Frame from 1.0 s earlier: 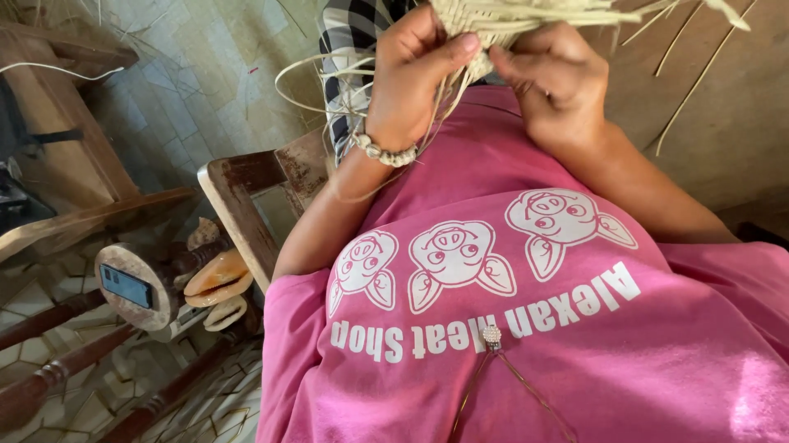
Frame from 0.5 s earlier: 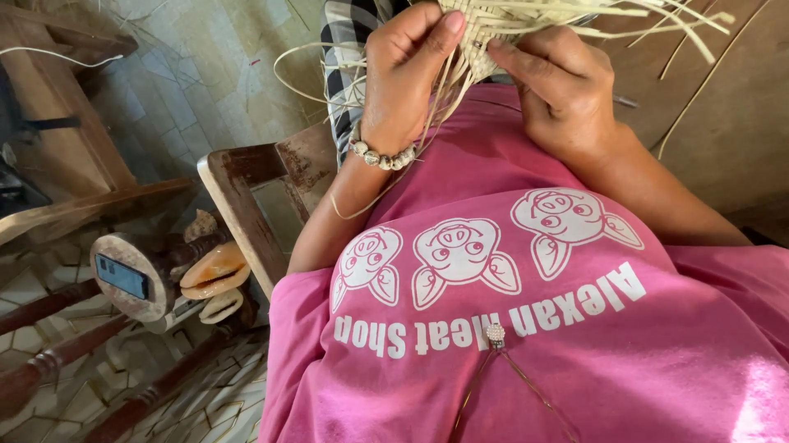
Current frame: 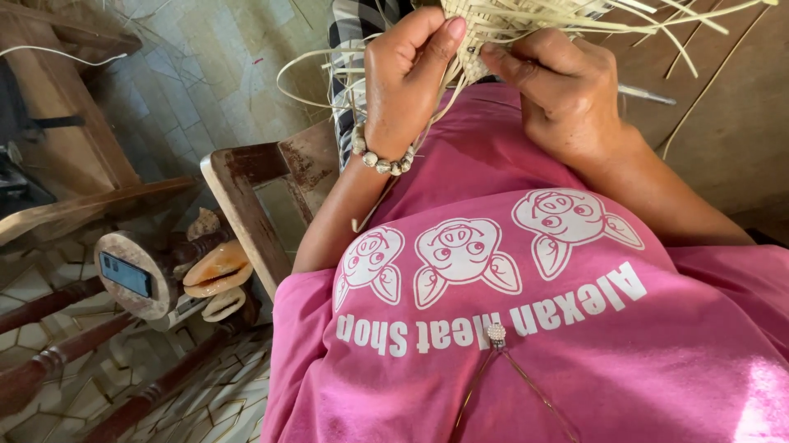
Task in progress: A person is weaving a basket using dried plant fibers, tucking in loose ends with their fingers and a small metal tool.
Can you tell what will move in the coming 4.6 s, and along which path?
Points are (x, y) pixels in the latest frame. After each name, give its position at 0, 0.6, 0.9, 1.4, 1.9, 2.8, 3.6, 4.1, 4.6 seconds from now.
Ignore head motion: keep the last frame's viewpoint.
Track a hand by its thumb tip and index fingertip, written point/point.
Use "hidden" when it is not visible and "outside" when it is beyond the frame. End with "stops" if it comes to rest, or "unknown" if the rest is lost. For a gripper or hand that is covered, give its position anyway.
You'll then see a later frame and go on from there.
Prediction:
woven straw basket: (499, 17) (504, 14) (496, 11) (501, 9) (493, 11) (494, 7) (486, 11) stops
thin metal tool: (631, 91) (636, 112) (617, 99) (623, 93) (614, 106) (621, 92) (615, 93) (612, 113) (608, 106)
left hand: (461, 22)/(427, 66) (463, 29)/(441, 66) (465, 23)/(462, 45) (472, 42)/(455, 61) (469, 47)/(457, 67) (475, 66)/(453, 74) (449, 47)/(418, 70) (442, 40)/(422, 61) (438, 42)/(427, 48)
right hand: (523, 54)/(487, 53) (505, 68)/(485, 48) (513, 44)/(495, 45) (513, 48)/(503, 64) (522, 53)/(505, 73) (515, 56)/(494, 57) (512, 67)/(485, 68) (508, 71)/(477, 62) (519, 66)/(477, 67)

